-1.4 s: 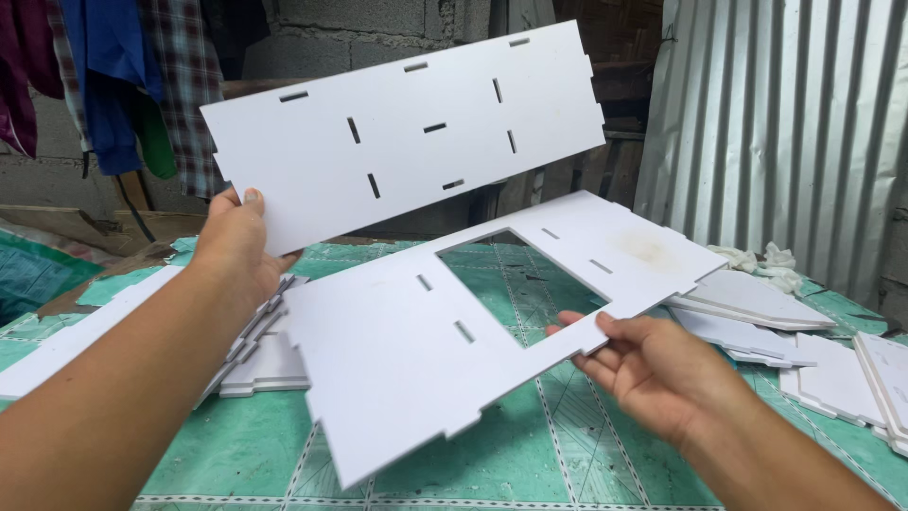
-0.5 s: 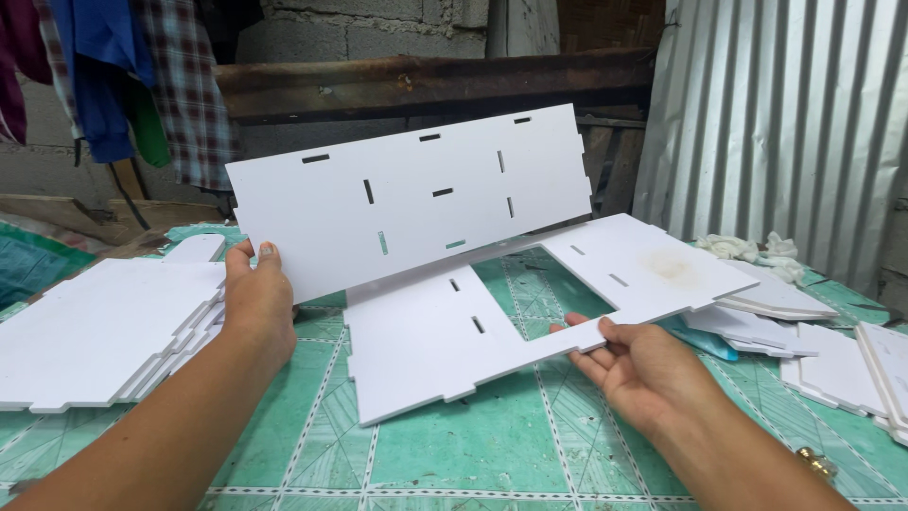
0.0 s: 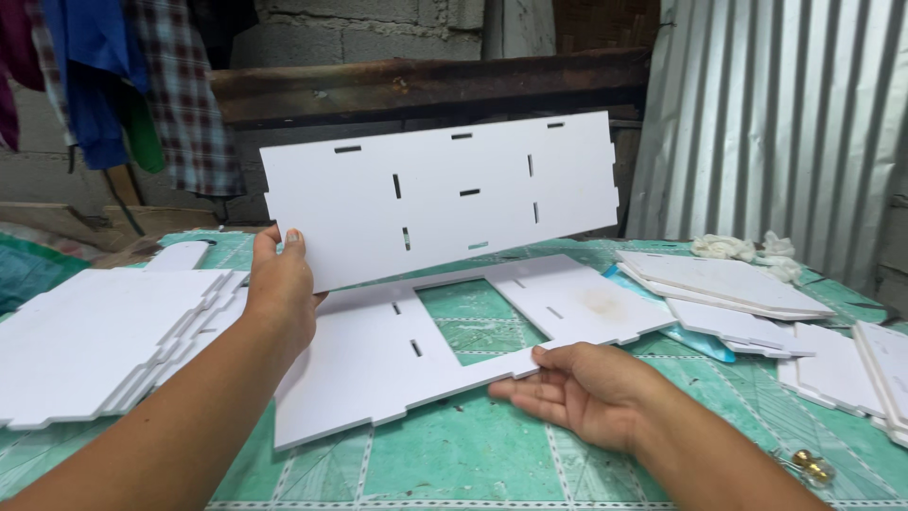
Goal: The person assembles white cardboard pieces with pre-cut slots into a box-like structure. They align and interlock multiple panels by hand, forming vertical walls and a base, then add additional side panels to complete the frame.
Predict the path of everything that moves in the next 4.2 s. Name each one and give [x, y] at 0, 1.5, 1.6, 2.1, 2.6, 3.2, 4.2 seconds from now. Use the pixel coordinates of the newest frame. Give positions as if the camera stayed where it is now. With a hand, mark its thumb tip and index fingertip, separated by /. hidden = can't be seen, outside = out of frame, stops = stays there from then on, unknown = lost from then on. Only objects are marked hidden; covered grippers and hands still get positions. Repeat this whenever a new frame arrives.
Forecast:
long white slotted panel: [447, 197] [453, 227] [450, 227] [451, 227] [453, 227] [424, 254] [450, 259]
left hand: [292, 235]/[296, 227] [303, 251]/[302, 232] [302, 252]/[302, 232] [307, 244]/[306, 233] [324, 254]/[331, 267] [298, 266]/[291, 281] [278, 305]/[242, 273]
right hand: [539, 351]/[519, 366] [574, 354]/[587, 336] [576, 351]/[589, 334] [575, 342]/[589, 334] [545, 319]/[554, 301] [526, 349]/[529, 324] [522, 343]/[529, 325]

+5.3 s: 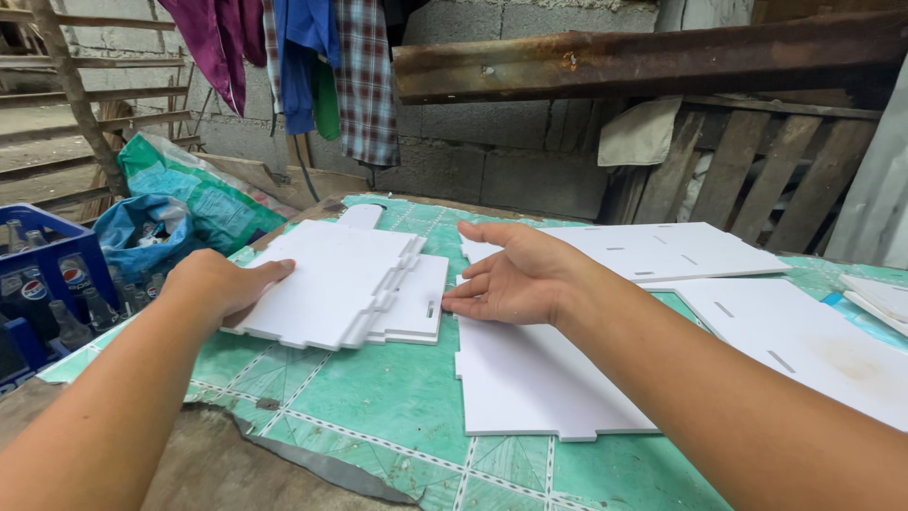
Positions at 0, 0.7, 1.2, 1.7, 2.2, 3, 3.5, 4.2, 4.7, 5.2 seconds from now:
stack of white rectangular tabbed panels: [326, 281] [368, 271] [453, 277] [537, 267] [880, 280] outside stops
white slotted panel with rounded arm: [409, 298] [464, 281] [350, 240] [382, 168] [570, 228] [705, 278] [676, 266] [678, 252] [735, 280] [708, 264]
white slotted panel with rounded arm: [409, 339] [464, 305] [308, 272] [345, 154] [552, 268] [659, 176] [636, 159] [646, 135] [709, 146] [677, 143]
left hand: [291, 272]/[229, 308] [317, 241]/[296, 295] [342, 221]/[352, 233] [375, 166]/[383, 179] [500, 196]/[496, 215] [632, 242]/[607, 253] [603, 235]/[596, 237] [602, 210]/[593, 214] [634, 211]/[644, 224] [605, 210]/[614, 222]
right hand: [464, 226]/[465, 281] [438, 252]/[437, 258] [485, 245]/[470, 261] [560, 243]/[532, 263] outside/[906, 283] outside [734, 261]/[793, 203] [759, 274]/[775, 355] [647, 270]/[693, 198] [692, 313]/[677, 326]

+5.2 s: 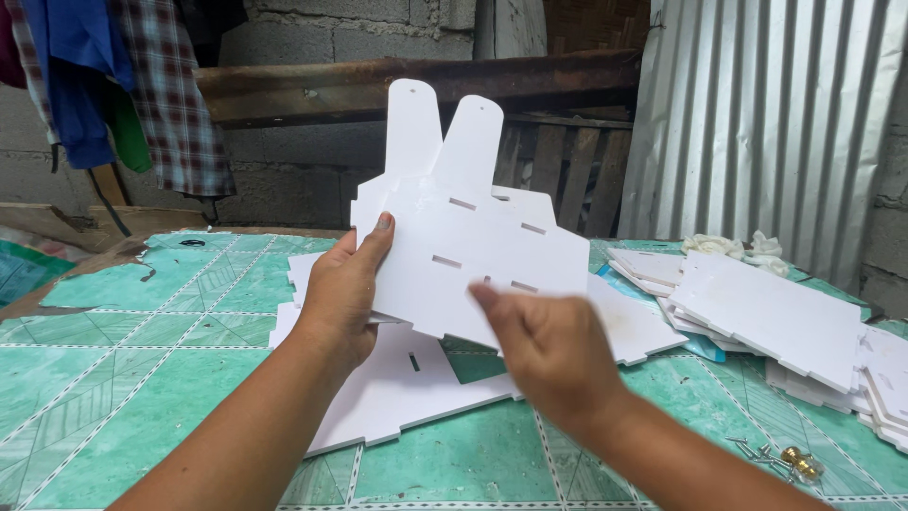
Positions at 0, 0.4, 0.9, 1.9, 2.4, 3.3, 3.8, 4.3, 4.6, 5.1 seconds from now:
long white slotted panel: [305, 273] [305, 273] [305, 273] [305, 273] [305, 273] [410, 253] [416, 254] [406, 251] stops
white slotted panel with rounded arm: [482, 258] [498, 247] [481, 259] [509, 260] [497, 284] [502, 310] [487, 305] [443, 290] [412, 288] [387, 281]
white slotted panel with rounded arm: [409, 156] [400, 153] [395, 157] [289, 287] [226, 329] [172, 343] stops
left hand: [386, 220]/[404, 230] [395, 214]/[419, 224] [386, 227]/[409, 243] [206, 261]/[200, 266] [156, 315]/[117, 330] [371, 302]/[370, 287] [348, 308]/[352, 280] [441, 413]/[402, 363] [434, 423]/[399, 358] [468, 399]/[379, 306]
right hand: [460, 306]/[462, 318] [401, 268]/[413, 203] [550, 215]/[578, 202] [584, 247]/[568, 249] [579, 268]/[565, 271] [576, 300]/[562, 293] [563, 280]/[546, 265] [498, 257]/[498, 236] [440, 251]/[435, 210] [381, 287]/[394, 211]

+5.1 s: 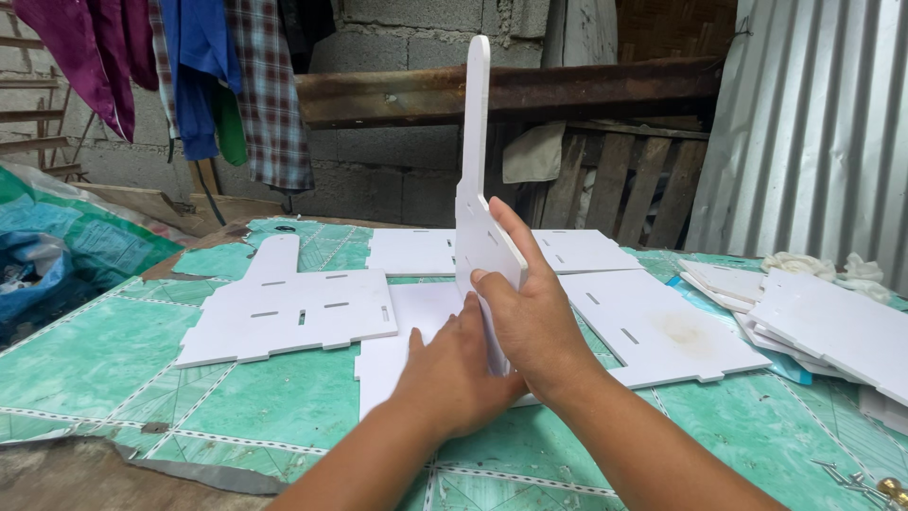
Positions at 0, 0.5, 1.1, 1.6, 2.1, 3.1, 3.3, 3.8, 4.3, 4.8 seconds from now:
white panel with rectangular window: [556, 335] [556, 335] [556, 335] [556, 335] [556, 335] [537, 328] [544, 331] stops
white slotted panel with rounded arm: [482, 270] [496, 277] [523, 274] [482, 248] [474, 260] [670, 251] [653, 263] [642, 263] [554, 263] [506, 281]
left hand: [547, 389]/[463, 295] [437, 301]/[438, 284] [456, 268]/[460, 291] [506, 292]/[529, 294] [489, 288]/[552, 313] [579, 329]/[566, 310] [585, 348]/[574, 325] [592, 351]/[581, 328] [431, 285]/[435, 278] [427, 303]/[443, 298]
right hand: [479, 274]/[491, 207] [509, 289]/[509, 275] [572, 279]/[567, 264] [608, 223]/[569, 227] [601, 272]/[589, 287] [677, 282]/[680, 281] [665, 291]/[673, 290] [657, 291]/[663, 293] [560, 281]/[557, 278] [514, 303]/[525, 297]

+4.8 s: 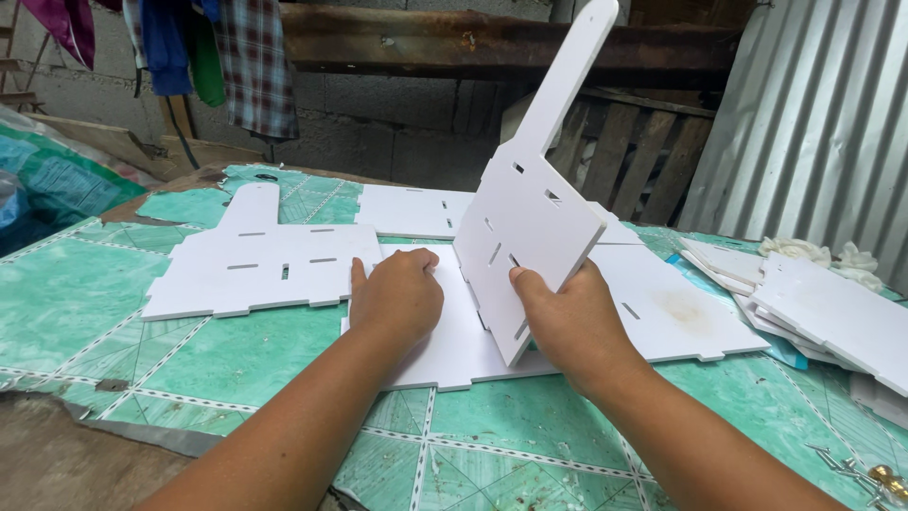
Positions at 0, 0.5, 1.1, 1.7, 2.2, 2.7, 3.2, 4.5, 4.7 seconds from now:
white slotted panel with rounded arm: [522, 248] [487, 254] [484, 255] [493, 251] stops
left hand: [422, 269]/[439, 265] [428, 288]/[438, 278] [429, 287]/[437, 278] [456, 289]/[458, 278] [441, 289]/[449, 282] [411, 266]/[406, 240] [410, 276]/[417, 261] [422, 297]/[423, 287] [422, 299]/[424, 287]
right hand: [517, 274]/[528, 269] [493, 287]/[501, 283] [491, 293]/[498, 292] [535, 373]/[527, 306] [519, 376]/[508, 349] [558, 375]/[539, 336] [612, 361]/[603, 317] [618, 345]/[611, 322] [618, 347]/[612, 324]

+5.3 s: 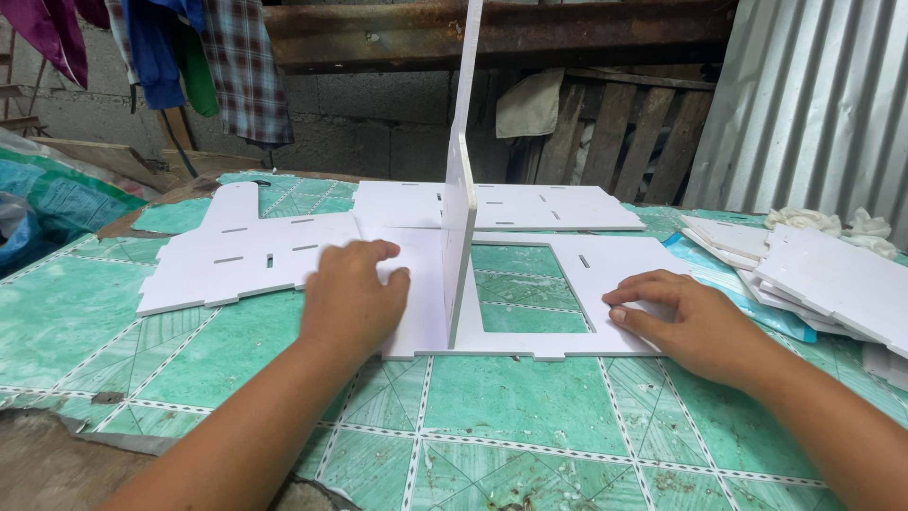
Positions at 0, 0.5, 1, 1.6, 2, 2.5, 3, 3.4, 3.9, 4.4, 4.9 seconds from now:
white slotted panel with rounded arm: [458, 238] [458, 238] [458, 238] [458, 238] [458, 238] [458, 238] [504, 169] [707, 223] [686, 205] [458, 212] [269, 223]
white slotted panel with rounded arm: [258, 257] [256, 261] [296, 267] [298, 267] [271, 264] [243, 261] stops
left hand: [400, 276]/[393, 258] [376, 279]/[331, 256] [389, 274]/[358, 257] [348, 272]/[278, 261] [320, 268]/[251, 261] [420, 288]/[414, 248] [434, 296]/[429, 269] [399, 275]/[402, 257] [378, 259]/[370, 249] [336, 204]/[348, 249] [194, 231]/[189, 241]
right hand: [611, 316]/[607, 306] [610, 314]/[606, 306] [610, 316]/[609, 310] [608, 314]/[606, 307] [608, 311]/[607, 305] [430, 288]/[490, 251] [503, 217]/[500, 243] [698, 246]/[691, 259] [681, 232]/[683, 246] [509, 231]/[531, 260] [511, 382]/[518, 344]

